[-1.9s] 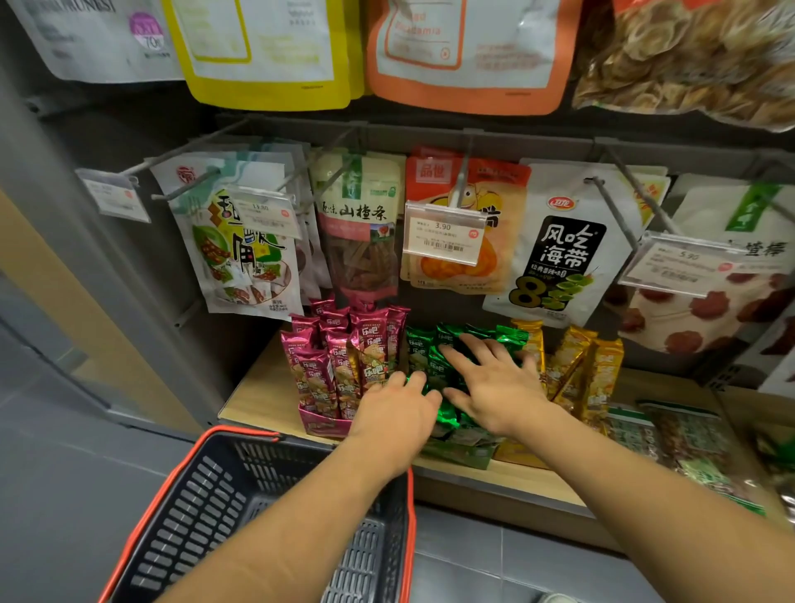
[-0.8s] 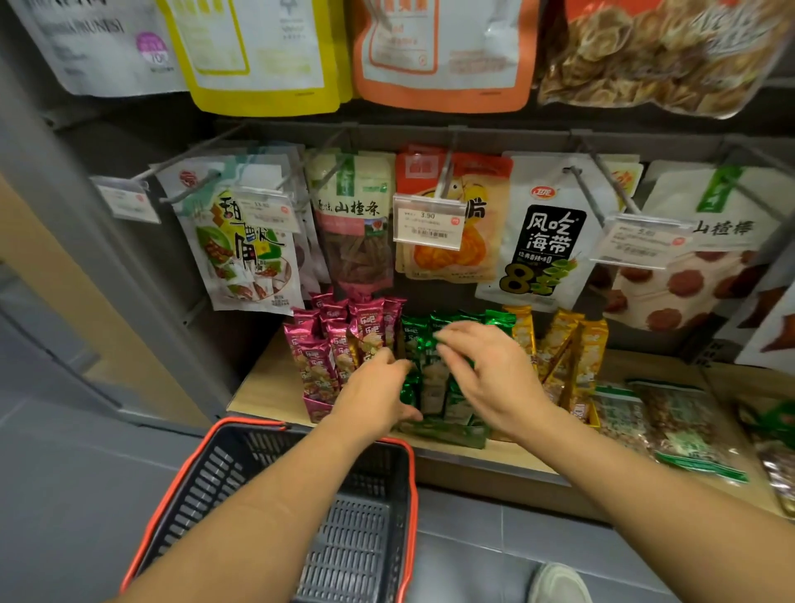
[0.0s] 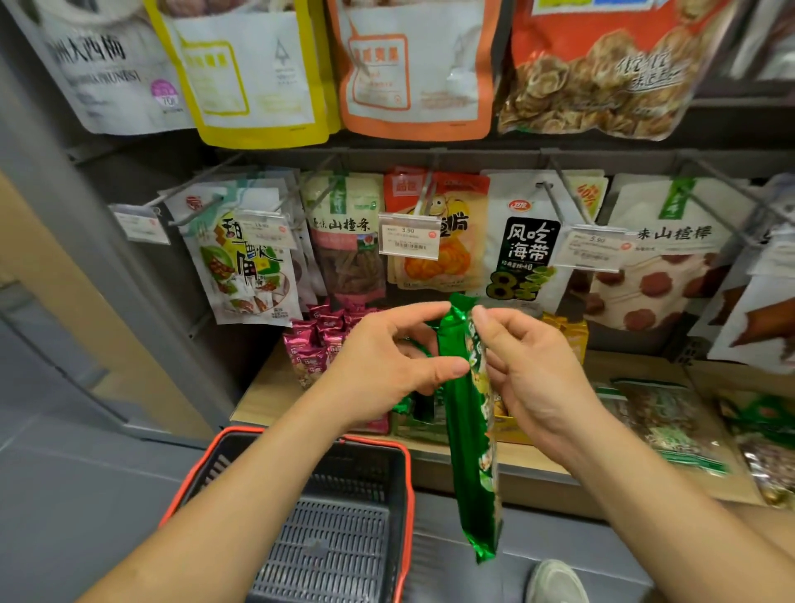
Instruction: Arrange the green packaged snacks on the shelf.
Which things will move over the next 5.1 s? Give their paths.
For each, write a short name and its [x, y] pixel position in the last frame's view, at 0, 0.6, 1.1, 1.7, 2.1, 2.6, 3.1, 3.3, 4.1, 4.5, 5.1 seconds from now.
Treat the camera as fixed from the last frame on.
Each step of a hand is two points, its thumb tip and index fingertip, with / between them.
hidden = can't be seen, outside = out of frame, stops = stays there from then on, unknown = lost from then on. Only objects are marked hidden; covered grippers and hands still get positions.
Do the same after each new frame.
long green foil snack pack: [472, 426] [460, 423] [478, 429] [455, 411] [444, 410] [409, 399] [414, 389] [425, 383] [489, 358] [441, 343] [449, 367]
left hand: [462, 366]/[456, 304] [422, 313]/[422, 323] [424, 312]/[425, 319] [392, 313]/[393, 315] [391, 296]/[399, 305] [353, 280]/[367, 298] [408, 316]/[396, 315] [435, 338]/[426, 344] [452, 457]/[461, 421] [390, 333]/[403, 333] [377, 312]/[389, 316]
right hand: [475, 314]/[458, 320] [417, 386]/[417, 322] [422, 392]/[428, 335] [401, 404]/[424, 325] [399, 399]/[411, 366] [381, 411]/[394, 348] [426, 363]/[416, 331] [433, 352]/[409, 331] [524, 287]/[508, 302] [505, 323]/[498, 309] [453, 352]/[437, 359]

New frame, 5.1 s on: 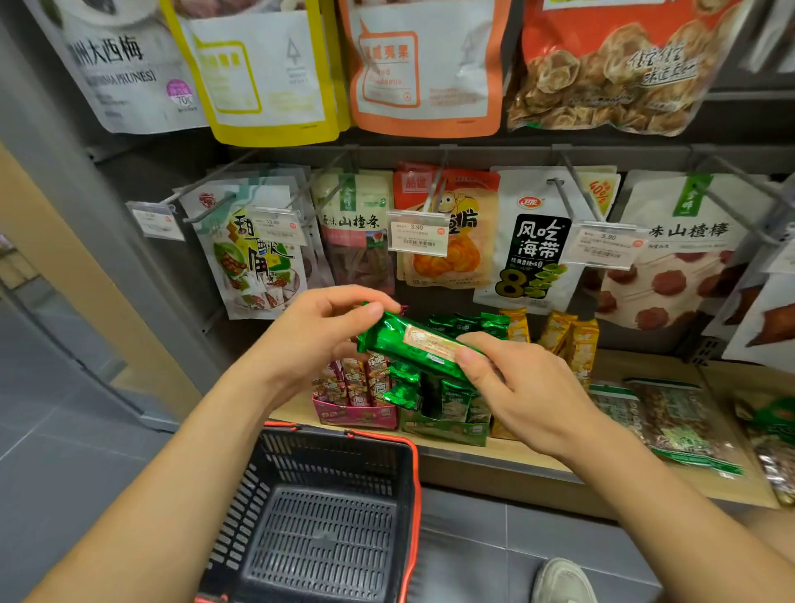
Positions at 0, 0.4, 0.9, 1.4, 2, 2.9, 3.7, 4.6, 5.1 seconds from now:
long green foil snack pack: [457, 363] [458, 368] [474, 383] [436, 354] [480, 304] [436, 355] hidden hidden hidden
left hand: [386, 308]/[398, 312] [381, 323]/[386, 316] [389, 306]/[396, 303] [336, 300]/[342, 315] [426, 397]/[422, 350] [417, 378]/[421, 349] [426, 378]/[431, 323] [423, 406]/[430, 343] [392, 363]/[416, 335]
right hand: [461, 349]/[445, 355] [461, 348]/[477, 385] [453, 363]/[445, 368] [478, 407]/[453, 337] [510, 288]/[511, 243] [447, 330]/[432, 297] [427, 367]/[434, 369] [437, 371]/[439, 360] [442, 371]/[441, 335]

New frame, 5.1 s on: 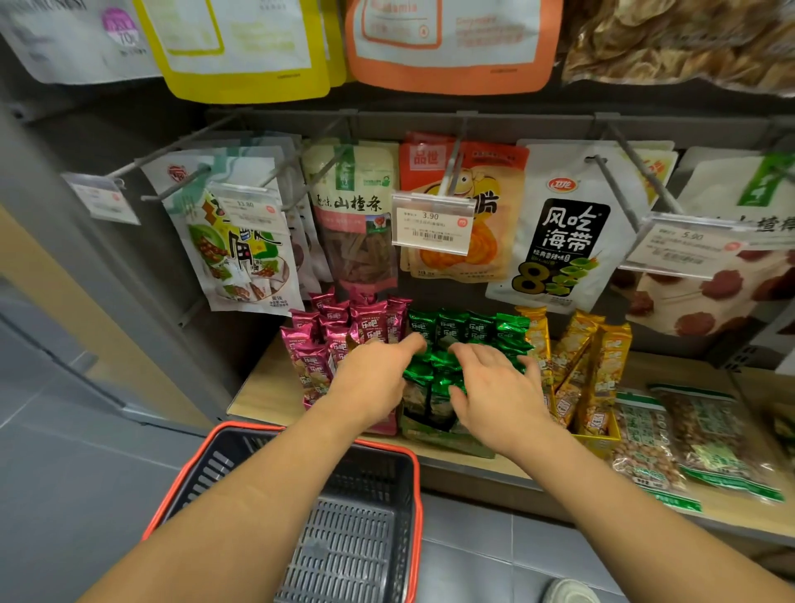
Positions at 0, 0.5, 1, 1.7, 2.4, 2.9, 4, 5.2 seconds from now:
long green foil snack pack: [416, 392] [432, 415] [452, 474] [472, 430] [418, 416] [464, 416] [415, 436] [436, 415]
left hand: [393, 371]/[422, 339] [367, 313]/[368, 322] [340, 282]/[326, 331] [382, 323]/[388, 326] [333, 291]/[352, 298] [346, 344]/[368, 319] [458, 449]/[456, 386] [354, 293]/[376, 302]
right hand: [451, 382]/[450, 340] [404, 323]/[373, 326] [422, 399]/[378, 374] [418, 428]/[429, 361] [390, 494]/[406, 341] [459, 453]/[433, 371] [451, 437]/[464, 337] [413, 469]/[452, 419]

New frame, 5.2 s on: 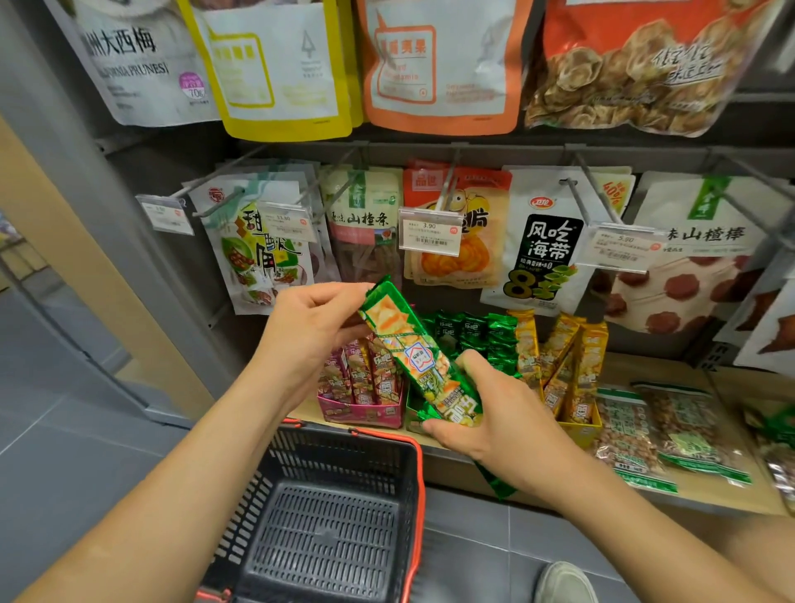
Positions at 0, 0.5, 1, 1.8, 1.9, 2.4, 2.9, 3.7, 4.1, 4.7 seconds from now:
long green foil snack pack: [435, 379] [417, 367] [408, 356] [454, 329] [456, 327] [444, 361] [386, 378] [400, 361] [414, 361] hidden
left hand: [371, 285]/[388, 290] [360, 271]/[368, 302] [320, 285]/[329, 302] [341, 329]/[351, 318] [340, 338]/[353, 330] [461, 383]/[453, 354] [405, 351]/[395, 308] [401, 347]/[390, 329] [419, 343]/[413, 325] [404, 374]/[417, 359]
right hand: [417, 424]/[448, 386] [410, 427]/[438, 381] [444, 415]/[430, 355] [527, 309]/[514, 297] [528, 304]/[514, 293] [464, 340]/[447, 313] [427, 425]/[429, 354] [441, 363]/[439, 349] [440, 368]/[440, 355] [415, 337]/[417, 318]

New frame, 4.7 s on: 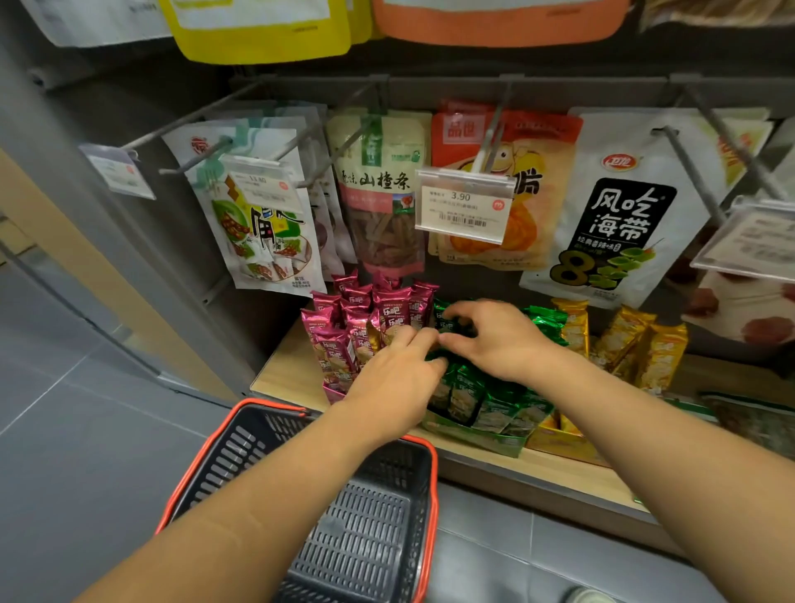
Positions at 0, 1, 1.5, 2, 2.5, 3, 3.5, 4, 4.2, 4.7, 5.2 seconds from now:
long green foil snack pack: hidden [443, 337] [539, 338] [475, 376] [456, 435] [441, 451] [438, 465] [507, 519] [532, 525] [580, 533] [579, 525]
left hand: [420, 377]/[437, 358] [427, 391]/[430, 376] [396, 351]/[410, 356] [409, 398]/[443, 351] [480, 414]/[495, 360] [484, 405]/[497, 371] [478, 422]/[477, 388] [439, 383]/[455, 370] [433, 380]/[451, 373] [438, 405]/[506, 387] [388, 375]/[434, 375]
right hand: [436, 333]/[440, 308] [456, 310]/[430, 275] [653, 294]/[658, 259] [596, 340]/[577, 331] [524, 377]/[504, 380] [487, 402]/[462, 378] [495, 396]/[500, 415] [484, 412]/[430, 404] [480, 406]/[435, 408] [463, 424]/[449, 418] [488, 438]/[492, 470]

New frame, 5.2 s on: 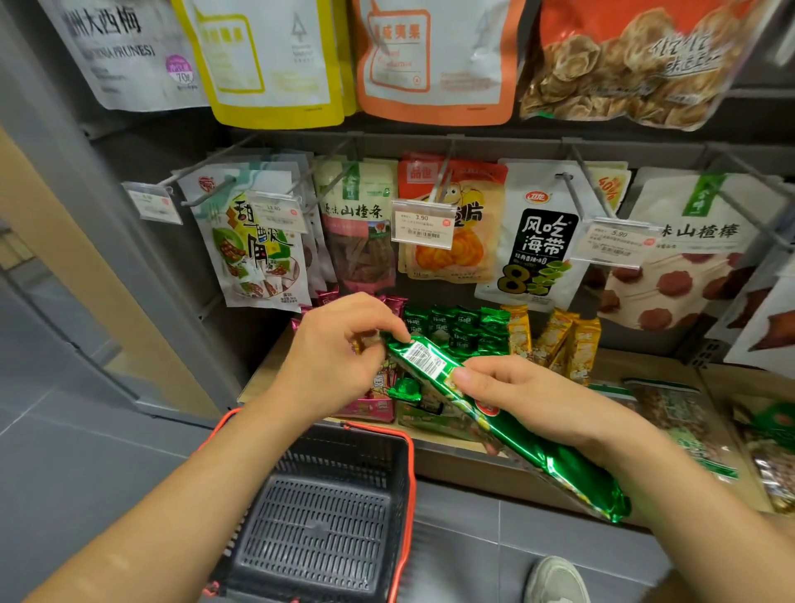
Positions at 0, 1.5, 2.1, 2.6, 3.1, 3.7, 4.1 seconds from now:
long green foil snack pack: [509, 426] [499, 382] [436, 356] [453, 366] [433, 340] [437, 339] [398, 330]
left hand: [376, 345]/[410, 339] [506, 408]/[504, 397] [339, 300]/[338, 302] [352, 298]/[367, 300] [326, 325]/[335, 330] [375, 376]/[390, 354] [400, 326]/[398, 295]
right hand: [447, 373]/[453, 404] [486, 329]/[474, 329] [452, 372]/[450, 384] [480, 363]/[467, 378] [491, 328]/[480, 319] [460, 317]/[465, 285] [407, 337]/[408, 280]

